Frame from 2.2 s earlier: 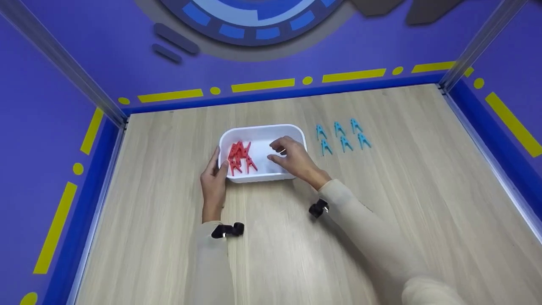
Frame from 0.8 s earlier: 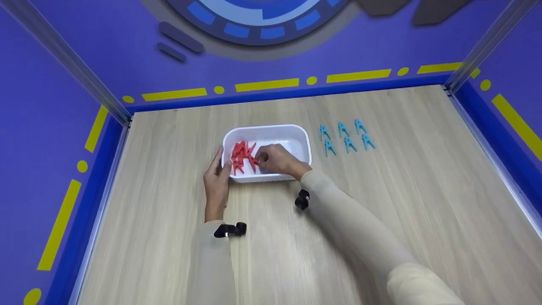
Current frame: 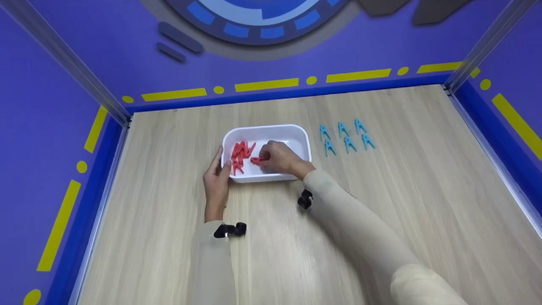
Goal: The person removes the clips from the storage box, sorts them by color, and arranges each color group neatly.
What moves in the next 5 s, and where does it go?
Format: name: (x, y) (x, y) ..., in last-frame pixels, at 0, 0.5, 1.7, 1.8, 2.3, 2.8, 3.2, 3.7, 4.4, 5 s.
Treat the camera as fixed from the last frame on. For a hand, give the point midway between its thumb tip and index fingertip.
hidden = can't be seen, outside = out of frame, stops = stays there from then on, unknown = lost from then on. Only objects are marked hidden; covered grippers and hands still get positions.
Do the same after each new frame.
red clothespin: (257, 161) (265, 154) (307, 148) (310, 148) (326, 152) (332, 157) (333, 158) stops
right hand: (264, 166) (271, 160) (313, 155) (316, 155) (330, 159) (336, 163) (338, 164) stops

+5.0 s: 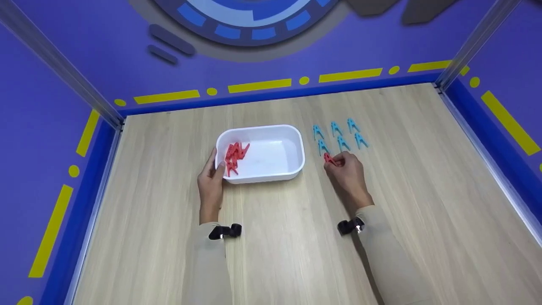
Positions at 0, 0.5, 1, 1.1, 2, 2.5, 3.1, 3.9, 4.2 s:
left hand: (223, 159) (221, 160) (225, 162) (227, 163) stops
right hand: (332, 167) (332, 167) (332, 167) (332, 167) (332, 167) (325, 150) (280, 143) (267, 150) (262, 151)

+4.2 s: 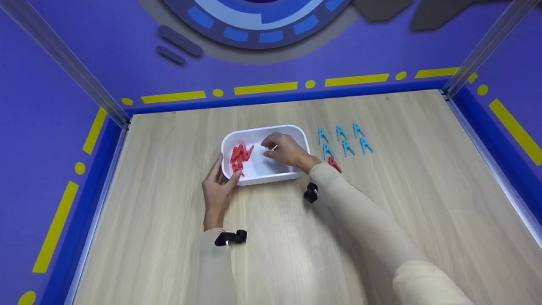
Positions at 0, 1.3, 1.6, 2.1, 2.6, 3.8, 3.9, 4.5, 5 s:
red clothespin: (247, 153) (251, 156) (251, 157) (252, 158) (253, 158) (256, 157) (256, 157) (261, 149) (278, 142)
right hand: (266, 153) (258, 155) (260, 158) (262, 160) (263, 160) (265, 160) (266, 160) (269, 153) (287, 147)

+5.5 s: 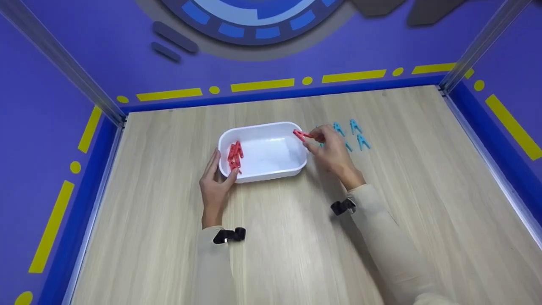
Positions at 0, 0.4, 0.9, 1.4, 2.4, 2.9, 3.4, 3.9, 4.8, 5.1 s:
red clothespin: (300, 136) (321, 137) (338, 147) (348, 154) (351, 157) stops
right hand: (310, 142) (328, 146) (344, 157) (354, 163) (356, 166) (355, 166) (355, 166) (355, 161) (303, 143) (281, 150)

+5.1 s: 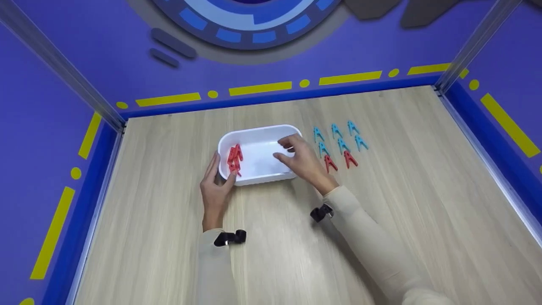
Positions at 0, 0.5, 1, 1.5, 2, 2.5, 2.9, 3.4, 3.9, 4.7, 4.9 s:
red clothespin: (239, 152) (239, 152) (239, 152) (239, 152) (238, 153) (238, 153) (237, 153) (239, 151) (250, 146) (280, 143) (290, 144)
right hand: (280, 152) (258, 158) (250, 158) (247, 160) (248, 160) (247, 155) (244, 160) (246, 158) (255, 152) (285, 151) (294, 152)

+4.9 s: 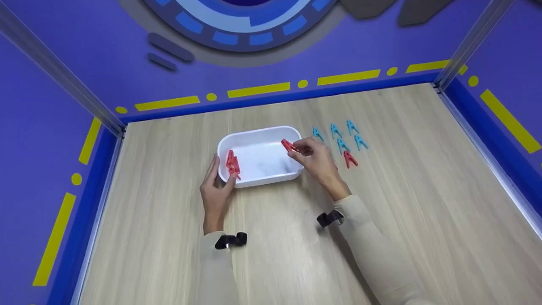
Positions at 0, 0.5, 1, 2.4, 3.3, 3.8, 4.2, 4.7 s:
red clothespin: (289, 146) (314, 148) (342, 148) (365, 153) stops
right hand: (294, 154) (318, 154) (345, 155) (369, 160) (372, 160) (371, 161) (370, 161) (368, 157)

